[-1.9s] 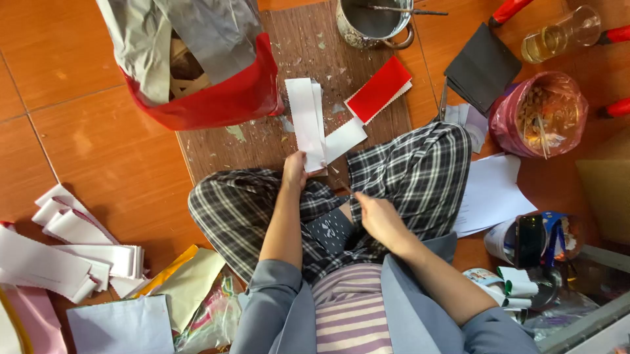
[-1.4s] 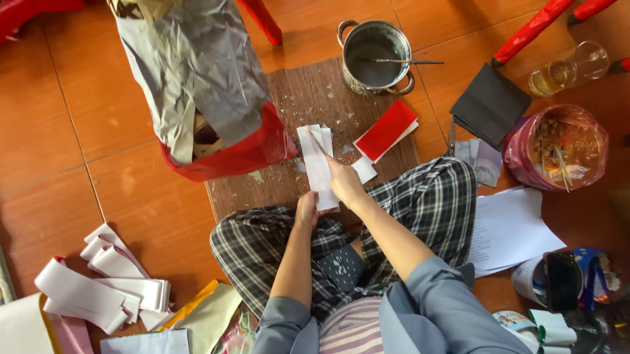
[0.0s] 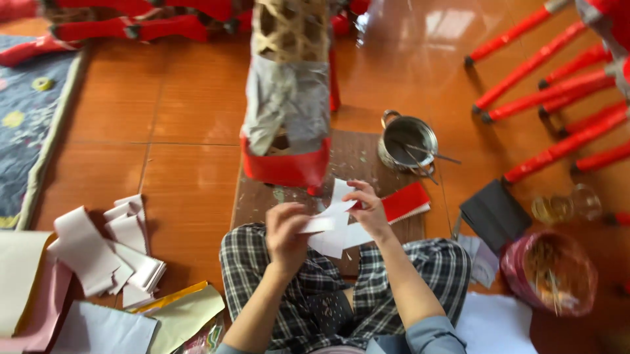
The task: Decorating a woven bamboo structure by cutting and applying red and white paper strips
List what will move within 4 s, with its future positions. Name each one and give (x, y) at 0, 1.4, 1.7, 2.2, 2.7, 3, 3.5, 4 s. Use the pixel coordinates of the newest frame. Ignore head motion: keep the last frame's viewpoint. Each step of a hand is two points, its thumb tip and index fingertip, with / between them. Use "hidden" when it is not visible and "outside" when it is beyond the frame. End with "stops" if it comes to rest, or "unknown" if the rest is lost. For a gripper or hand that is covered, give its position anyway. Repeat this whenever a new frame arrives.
red paper strip with white back: (333, 211) (284, 146) (284, 147) (288, 149) (286, 148) (283, 152) stops
left hand: (317, 223)/(311, 220) (233, 144)/(241, 150) (233, 145)/(241, 151) (239, 146)/(244, 149) (222, 150)/(224, 133) (240, 151)/(240, 127) (241, 150)/(242, 130) (233, 150)/(239, 129)
right hand: (341, 210)/(342, 199) (325, 142)/(321, 152) (327, 146)/(324, 156) (326, 140)/(320, 126) (338, 149)/(345, 127) (322, 150)/(319, 127) stops

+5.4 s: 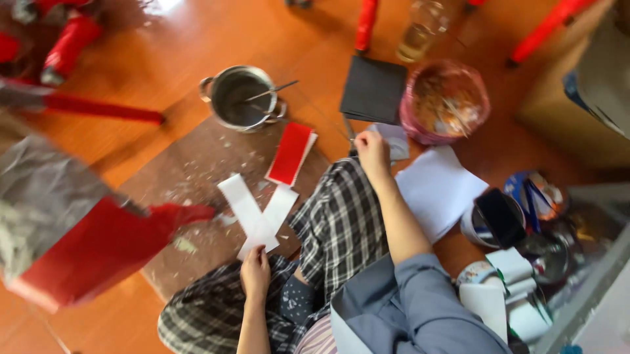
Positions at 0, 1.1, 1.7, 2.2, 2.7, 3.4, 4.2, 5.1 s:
thin glue stick: (264, 110) (264, 110) (253, 115) (238, 136) (234, 128) (240, 243) (247, 239) (267, 229)
grey paper square: (390, 141) (272, 217) (262, 247) (265, 249) (262, 251) (190, 278) (191, 290) (179, 283)
left hand: (263, 252)/(263, 246) (244, 253)/(256, 237) (249, 245)/(255, 236) (253, 248)/(254, 235) (253, 253)/(250, 241) (193, 293)/(164, 276) (184, 309)/(156, 282) (158, 313)/(145, 287)
right hand: (360, 140)/(358, 140) (285, 238)/(287, 250) (243, 139)/(244, 143) (249, 158)/(249, 146) (249, 154)/(247, 158) (287, 277)/(267, 267) (278, 281)/(260, 275) (288, 260)/(273, 261)

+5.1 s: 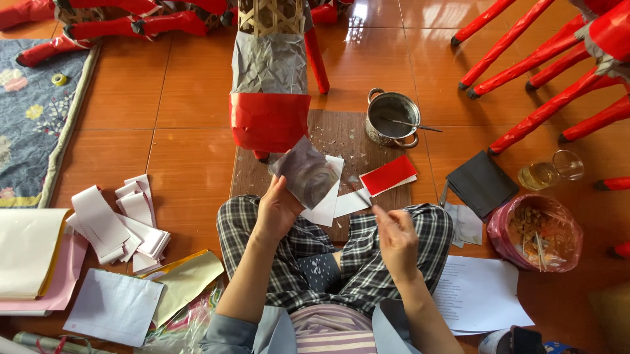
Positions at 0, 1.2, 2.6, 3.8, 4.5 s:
thin glue stick: (364, 197) (340, 186) hidden (401, 130) (401, 130)
grey paper square: (305, 173) (314, 188) (336, 158) (301, 37) (307, 3)
left hand: (282, 178)/(285, 158) (292, 179)/(300, 158) (326, 174)/(305, 142) (299, 10)/outside (304, 6)/outside
right hand: (377, 219)/(372, 210) (366, 213)/(360, 203) (356, 150)/(353, 149) (306, 22)/(299, 26) (317, 92)/(309, 90)

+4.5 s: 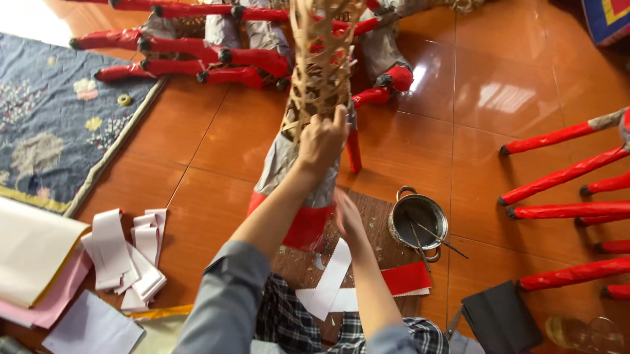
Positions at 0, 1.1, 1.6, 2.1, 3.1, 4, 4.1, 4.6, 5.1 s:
thin glue stick: (417, 244) (417, 244) (417, 244) (417, 244) (417, 244) (391, 229) (392, 232) (333, 277) (327, 288)
grey paper square: hidden outside (469, 351) (467, 340) (386, 284) (324, 266) (322, 264) (332, 259) (314, 236)
right hand: (339, 195)/(333, 188) outside (459, 351)/outside outside/(487, 352) (381, 301)/(381, 300) (388, 251)/(385, 245) (393, 253)/(389, 248) (358, 318)/(352, 302) (359, 323)/(353, 312)

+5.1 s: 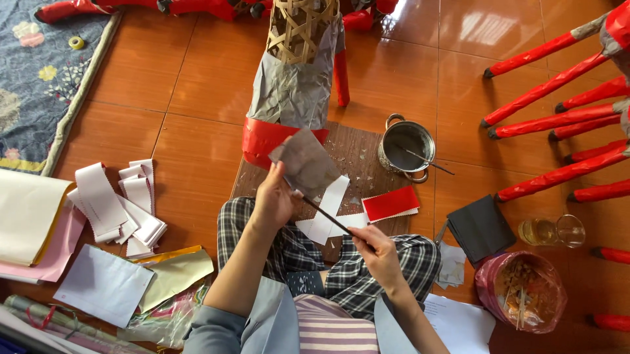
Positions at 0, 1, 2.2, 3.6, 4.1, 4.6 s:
thin glue stick: (323, 211) (361, 174) (410, 162) stops
grey paper square: (306, 163) (311, 172) (314, 185) (264, 25) (266, 31) (268, 37)
left hand: (281, 161)/(283, 144) (292, 170)/(298, 151) (290, 155)/(316, 162) (266, 31)/(269, 12) (273, 16)/(278, 3) (272, 15)/(279, 19)
right hand: (355, 238)/(349, 229) (376, 206)/(375, 197) (334, 183)/(326, 156) (262, 18)/(262, 3) (323, 58)/(339, 38) (334, 41)/(348, 22)

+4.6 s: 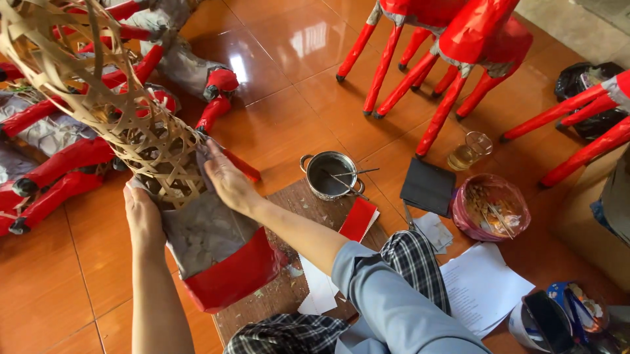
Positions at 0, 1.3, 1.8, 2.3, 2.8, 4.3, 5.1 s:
thin glue stick: (346, 185) (346, 185) (346, 185) (338, 185) (327, 197) (353, 202) (327, 252)
white paper strip: (317, 280) (306, 267) (300, 269) (302, 279) (304, 278) (306, 278) (303, 272)
left hand: (129, 179)/(139, 175) (301, 315)/(295, 306) (296, 297)/(298, 298) (308, 298)/(303, 294) (312, 302)/(311, 292) (311, 298)/(313, 295) (312, 294)/(303, 286)
right hand: (203, 165)/(203, 139) (316, 302)/(318, 296) (310, 304)/(311, 303) (341, 199)/(340, 197) (342, 217)/(337, 206) (363, 226)/(354, 224) (344, 268)/(340, 264)

